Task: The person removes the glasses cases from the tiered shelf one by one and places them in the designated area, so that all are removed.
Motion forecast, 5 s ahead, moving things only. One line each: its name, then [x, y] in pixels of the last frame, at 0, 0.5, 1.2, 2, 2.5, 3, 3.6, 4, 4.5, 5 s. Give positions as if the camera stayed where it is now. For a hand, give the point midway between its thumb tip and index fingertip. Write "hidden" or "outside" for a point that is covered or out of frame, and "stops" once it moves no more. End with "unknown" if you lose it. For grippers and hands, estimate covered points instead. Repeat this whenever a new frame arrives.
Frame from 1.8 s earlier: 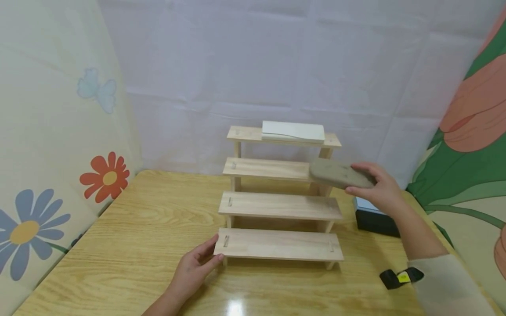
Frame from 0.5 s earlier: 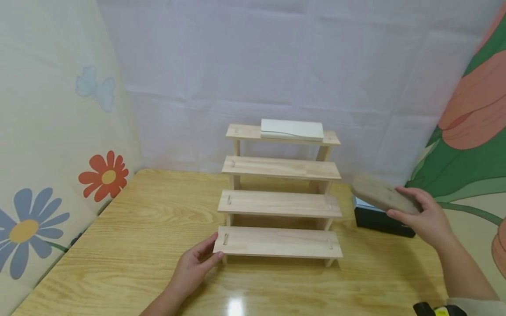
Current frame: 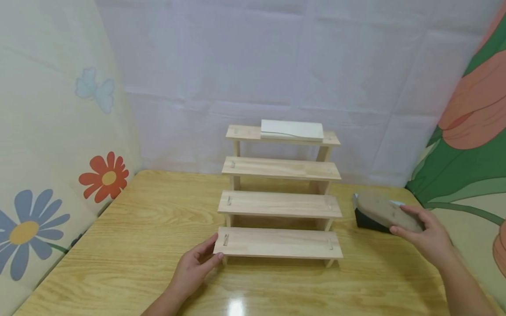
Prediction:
brown oval glasses case: [388, 214] [389, 227] [389, 242] [389, 245] [389, 242] [392, 240] [393, 240] [387, 240] stops
right hand: [376, 214] [376, 228] [376, 239] [375, 244] [377, 242] [385, 238] [386, 237] [385, 229] [374, 209] [362, 188]

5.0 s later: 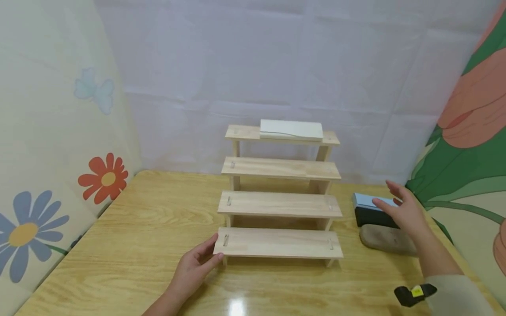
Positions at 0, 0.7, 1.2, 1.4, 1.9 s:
right hand: [362, 187] [339, 161] [325, 146] [319, 143] [306, 133]

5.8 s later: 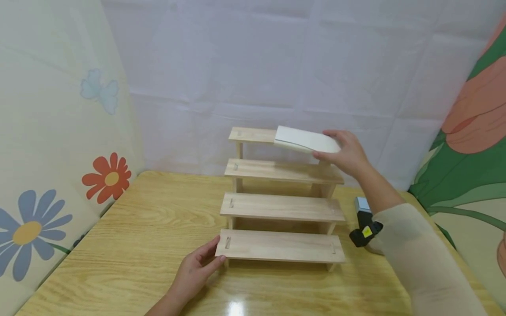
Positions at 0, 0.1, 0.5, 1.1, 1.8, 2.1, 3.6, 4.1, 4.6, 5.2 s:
white rectangular glasses case: [307, 141] [308, 141] [314, 148] [329, 162] [349, 173] [359, 178] [401, 215] [402, 234] [400, 248] [399, 259]
right hand: [302, 143] [303, 143] [308, 150] [322, 160] [342, 172] [351, 178] [392, 217] [395, 234] [392, 248] [391, 257]

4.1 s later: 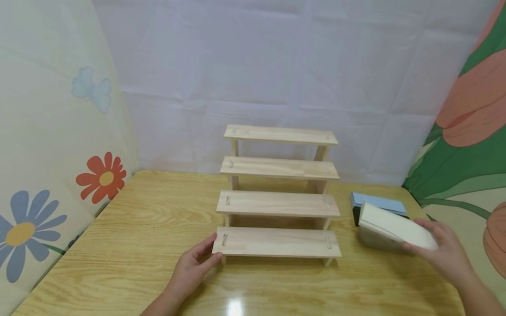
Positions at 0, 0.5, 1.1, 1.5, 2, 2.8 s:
white rectangular glasses case: [396, 229] [394, 242] [394, 253] [393, 257] stops
right hand: [389, 229] [387, 242] [386, 252] [384, 255] stops

